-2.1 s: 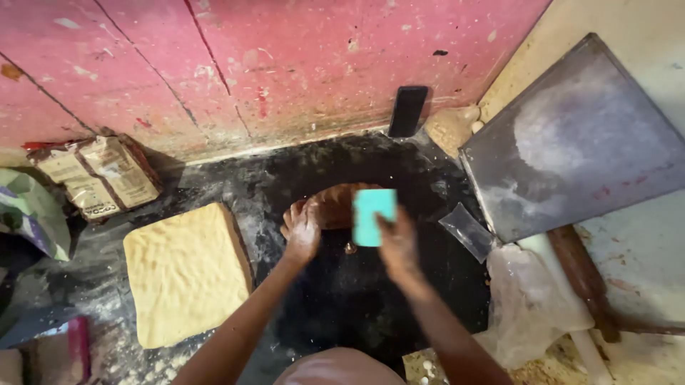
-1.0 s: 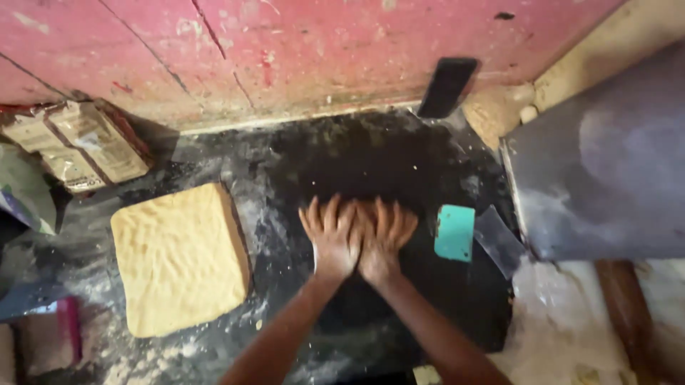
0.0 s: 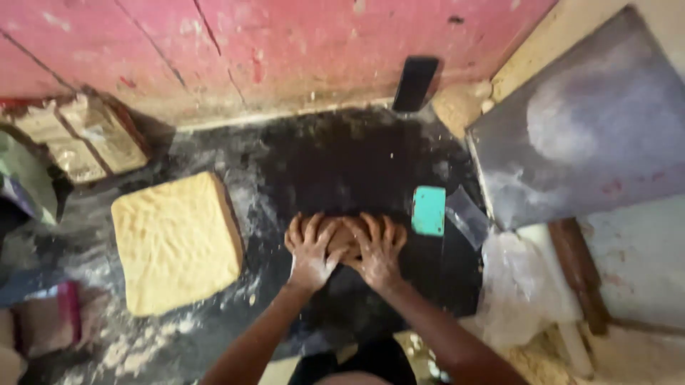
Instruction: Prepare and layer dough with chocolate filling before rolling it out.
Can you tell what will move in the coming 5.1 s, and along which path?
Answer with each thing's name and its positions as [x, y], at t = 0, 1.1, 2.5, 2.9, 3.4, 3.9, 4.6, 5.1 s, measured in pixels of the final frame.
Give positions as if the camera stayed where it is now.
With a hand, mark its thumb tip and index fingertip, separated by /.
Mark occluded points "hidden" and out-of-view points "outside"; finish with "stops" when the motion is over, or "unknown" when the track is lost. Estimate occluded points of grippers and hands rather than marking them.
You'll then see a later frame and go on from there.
brown chocolate dough: [346, 234] [338, 271] [322, 313] [314, 299] [314, 274] [320, 320] [361, 281] [360, 301]
left hand: [344, 249]/[334, 223] [319, 271]/[312, 243] [270, 298]/[272, 288] [282, 291]/[291, 283] [311, 264]/[303, 252] [309, 334]/[301, 312] [363, 228]/[351, 213] [356, 326]/[348, 284]
right hand: [342, 260]/[350, 221] [363, 259]/[368, 239] [368, 281]/[362, 275] [338, 288]/[329, 273] [310, 294]/[319, 249] [331, 329]/[337, 306] [381, 245]/[383, 231] [361, 322]/[360, 281]

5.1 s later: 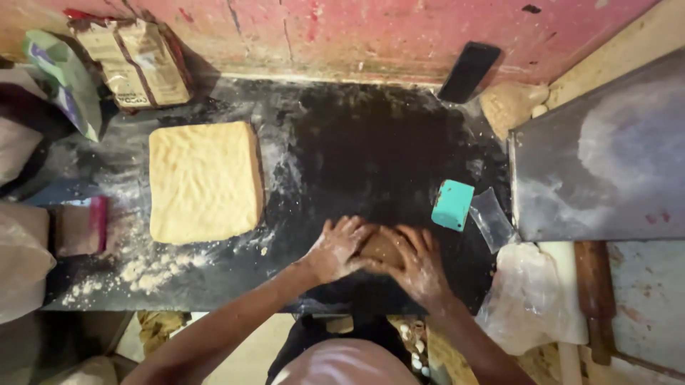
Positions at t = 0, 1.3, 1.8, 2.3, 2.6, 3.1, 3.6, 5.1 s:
brown chocolate dough: [382, 248] [342, 165] [347, 199] [360, 72] [356, 95] [362, 141] [358, 184] [365, 130]
left hand: [375, 271]/[373, 230] [350, 134]/[341, 149] [354, 204]/[347, 186] [359, 65]/[353, 59] [364, 107]/[351, 81] [353, 156]/[350, 126] [359, 203]/[351, 178] [370, 140]/[364, 113]
right hand: [380, 268]/[386, 229] [341, 166]/[352, 137] [342, 221]/[350, 184] [358, 101]/[367, 56] [357, 136]/[362, 92] [361, 173]/[370, 139] [361, 217]/[367, 178] [375, 141]/[375, 113]

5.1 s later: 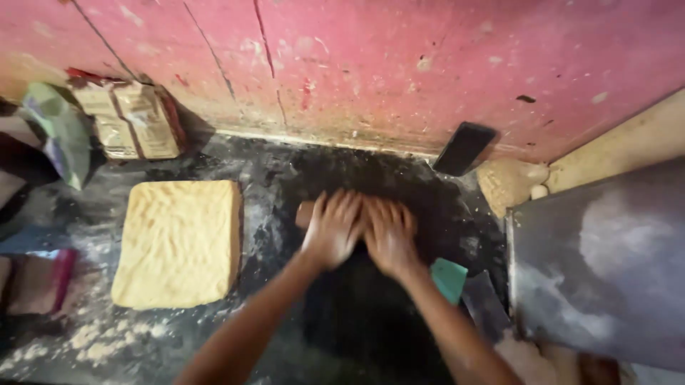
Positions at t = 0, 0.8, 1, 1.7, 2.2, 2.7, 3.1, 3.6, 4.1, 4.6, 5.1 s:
brown chocolate dough: [359, 215] [338, 277] [335, 283] [347, 273] [350, 273] [341, 273] [341, 275] [340, 273] [346, 272] [337, 267] [326, 278]
left hand: [361, 228]/[358, 200] [315, 275]/[298, 257] [292, 263]/[280, 250] [253, 261]/[291, 252] [321, 287]/[306, 245] [324, 294]/[325, 253] [278, 286]/[276, 263] [278, 266]/[282, 254] [280, 243]/[300, 239] [336, 255]/[332, 230] [316, 286]/[324, 258]
right hand: [367, 230]/[369, 202] [352, 270]/[383, 251] [361, 243]/[392, 221] [294, 236]/[318, 204] [419, 224]/[419, 200] [394, 216]/[400, 193] [392, 226]/[408, 201] [309, 314]/[328, 264] [304, 308]/[314, 266] [345, 246]/[356, 243] [335, 288]/[346, 247]

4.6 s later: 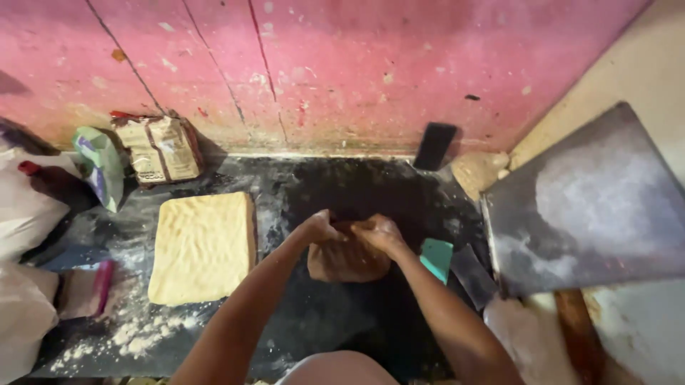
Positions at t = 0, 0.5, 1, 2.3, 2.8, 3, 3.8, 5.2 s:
brown chocolate dough: [349, 252] [341, 257] [333, 256] [340, 254] [337, 256] [336, 255] [335, 250] [328, 261]
left hand: [347, 239]/[342, 221] [334, 259]/[337, 240] [295, 249]/[286, 240] [319, 301]/[334, 279] [331, 282]/[338, 248] [324, 271]/[332, 245] [329, 203]/[331, 194] [312, 213]/[320, 226]
right hand: [354, 230]/[363, 228] [349, 258]/[355, 228] [328, 242]/[342, 207] [355, 303]/[343, 278] [331, 255]/[338, 233] [338, 256]/[335, 231] [339, 207]/[342, 196] [342, 234]/[339, 227]

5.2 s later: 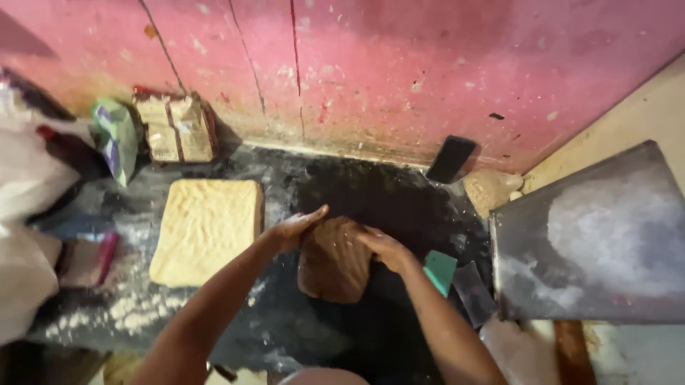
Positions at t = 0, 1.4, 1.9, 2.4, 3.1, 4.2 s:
brown chocolate dough: [335, 260] [253, 276] [177, 236] [215, 228] [177, 223] [171, 219]
left hand: [325, 209]/[331, 223] [237, 265]/[255, 229] [153, 241]/[151, 212] [204, 202]/[194, 187] [170, 217]/[168, 198] [99, 242]/[129, 221]
right hand: [353, 234]/[350, 226] [266, 283]/[274, 252] [182, 253]/[198, 227] [219, 205]/[241, 186] [182, 213]/[187, 187] [134, 264]/[147, 252]

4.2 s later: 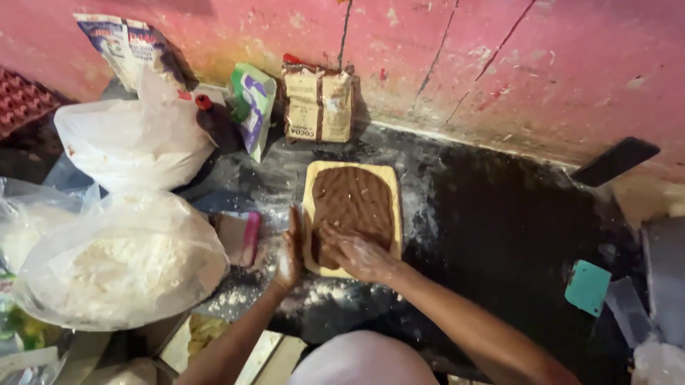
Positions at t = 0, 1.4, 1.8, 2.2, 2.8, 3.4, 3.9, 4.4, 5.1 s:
left hand: [284, 233]/[294, 210] [343, 136]/[357, 155] [389, 143]/[391, 166] [395, 141]/[397, 171] [383, 156]/[387, 150] [347, 271]/[352, 235] [315, 269]/[307, 232] [291, 247]/[290, 223] [283, 191]/[303, 175]
right hand: [325, 261]/[322, 246] [332, 194]/[352, 169] [357, 192]/[380, 170] [358, 208]/[374, 177] [398, 197]/[382, 202] [383, 272]/[371, 249] [366, 291]/[361, 265] [331, 283]/[326, 254] [313, 236]/[308, 222]

